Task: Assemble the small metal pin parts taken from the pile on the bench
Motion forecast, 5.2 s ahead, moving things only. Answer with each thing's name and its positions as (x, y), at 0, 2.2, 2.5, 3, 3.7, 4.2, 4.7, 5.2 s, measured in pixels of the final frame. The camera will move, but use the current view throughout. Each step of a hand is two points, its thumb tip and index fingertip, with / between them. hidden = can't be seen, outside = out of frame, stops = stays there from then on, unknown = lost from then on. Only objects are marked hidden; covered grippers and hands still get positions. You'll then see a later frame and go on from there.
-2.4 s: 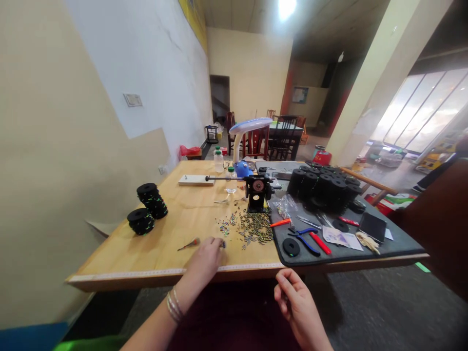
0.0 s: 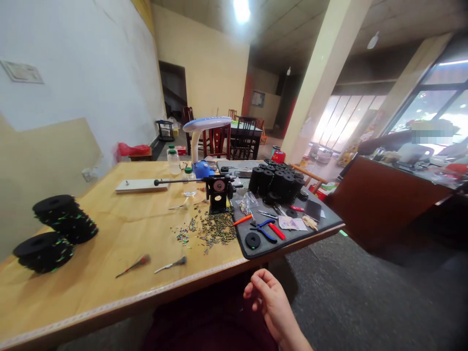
orange-banded bundle of wire threader pins: (136, 265) (136, 265) (136, 265) (139, 259) (191, 312) (199, 316) (198, 316) (194, 314)
right hand: (253, 273)/(254, 281) (253, 273)/(256, 275) (237, 284)/(241, 288) (226, 293)/(230, 301) (201, 305)/(208, 314) (200, 306)/(209, 315) (201, 306)/(209, 315) (205, 304)/(210, 314)

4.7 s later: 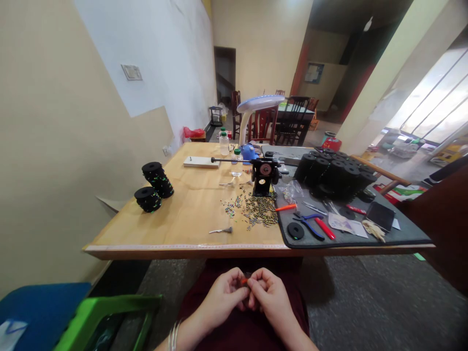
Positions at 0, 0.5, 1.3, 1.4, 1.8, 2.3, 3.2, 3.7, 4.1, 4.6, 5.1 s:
left hand: (255, 289)/(245, 288) (251, 282)/(246, 286) (249, 277)/(244, 282) (249, 277)/(244, 282) (250, 279)/(244, 283) (251, 280)/(246, 286) (248, 277)/(244, 281) (250, 283)/(248, 288) (251, 285)/(249, 291) (254, 287)/(251, 293) (247, 290)/(250, 290)
right hand: (247, 276)/(251, 285) (250, 274)/(253, 285) (249, 281)/(254, 293) (248, 281)/(254, 292) (249, 280)/(254, 292) (250, 277)/(255, 288) (249, 283)/(255, 293) (251, 278)/(253, 288) (250, 278)/(252, 287) (258, 271)/(259, 283) (259, 272)/(259, 283)

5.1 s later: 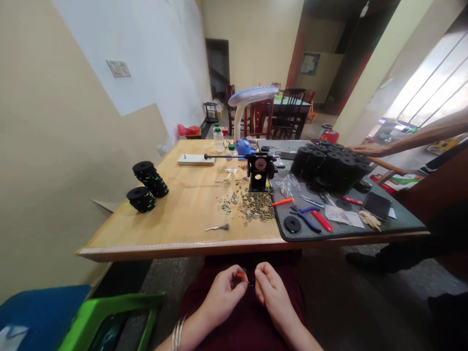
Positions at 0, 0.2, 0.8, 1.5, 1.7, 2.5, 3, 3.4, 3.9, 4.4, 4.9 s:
orange-banded bundle of wire threader pins: (239, 276) (238, 273) (232, 267) (229, 264) (229, 263) (231, 259) (236, 256) (212, 239) (203, 232) (195, 227) (195, 227)
gray bundle of threader pins with white stem: (219, 227) (219, 227) (219, 227) (219, 227) (219, 227) (219, 227) (219, 227) (219, 227) (219, 227) (229, 233) (247, 278)
left hand: (245, 285)/(247, 285) (247, 281)/(248, 284) (246, 269)/(246, 271) (240, 260)/(239, 261) unknown
right hand: (256, 267)/(257, 277) (253, 269)/(254, 278) (248, 287)/(253, 289) (255, 289)/(256, 289) (259, 283)/(261, 285) (263, 266)/(253, 267) (250, 258)/(248, 260) (256, 260)/(261, 268) (258, 261)/(260, 270) stops

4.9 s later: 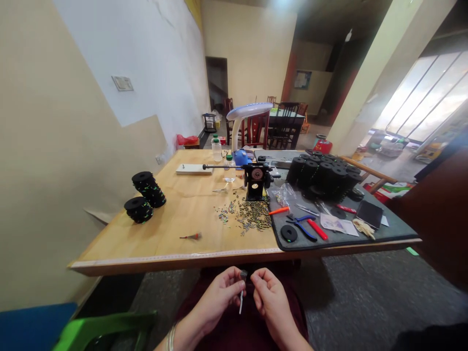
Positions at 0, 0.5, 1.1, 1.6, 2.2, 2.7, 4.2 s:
left hand: (249, 283)/(245, 281) (253, 286)/(247, 287) (251, 280)/(246, 284) (249, 277)/(244, 283) (250, 278)/(245, 282) (253, 282)/(247, 286) (253, 284)/(249, 291)

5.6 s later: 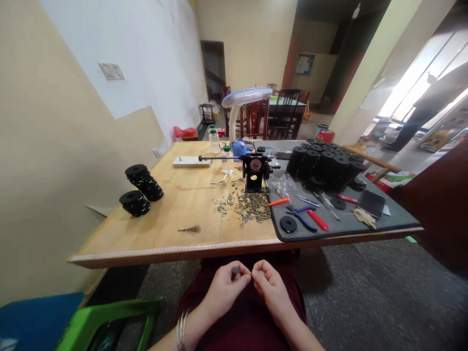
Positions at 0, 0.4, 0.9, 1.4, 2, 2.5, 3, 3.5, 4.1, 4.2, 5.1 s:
gray bundle of threader pins with white stem: (235, 273) (233, 268) (229, 269) (228, 267) (230, 267) (231, 260) (224, 249) (234, 267) (242, 280) (243, 280) (239, 276)
left hand: (251, 276)/(249, 281) (245, 266)/(243, 269) (237, 259)/(236, 261) (242, 266)/(242, 267) (249, 261)/(245, 269) (247, 260)/(245, 269) (238, 249)/(236, 253) (243, 262)/(235, 261) (252, 274)/(243, 277) (253, 275)/(243, 277) (249, 268)/(244, 272)
right hand: (252, 269)/(255, 276) (251, 284)/(254, 286) (255, 284)/(258, 286) (257, 274)/(260, 279) (256, 266)/(251, 273) (244, 260)/(244, 261) (246, 264)/(252, 271) (253, 262)/(257, 269) (252, 263)/(254, 272) (251, 263)/(253, 272) (252, 264)/(257, 275)

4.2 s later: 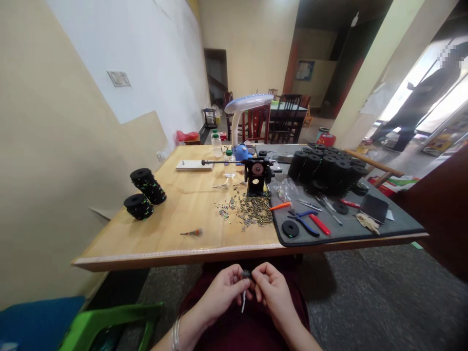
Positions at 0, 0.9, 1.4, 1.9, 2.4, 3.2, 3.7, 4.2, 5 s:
gray bundle of threader pins with white stem: (245, 286) (240, 281) (240, 280) (240, 279) (242, 283) (240, 277) (237, 278) (233, 271) (229, 275)
left hand: (255, 280)/(245, 283) (251, 273)/(246, 278) (250, 271)/(245, 277) (253, 275)/(247, 281) (253, 280)/(248, 285) (253, 284)/(249, 279) (250, 282)/(250, 284) (245, 269)/(246, 270) (248, 268)/(244, 275)
right hand: (253, 268)/(255, 278) (254, 270)/(259, 281) (252, 273)/(257, 285) (251, 271)/(251, 277) (250, 272)/(254, 280) (255, 267)/(257, 277) (252, 271)/(254, 279) (250, 291)/(253, 292) (250, 277)/(255, 287)

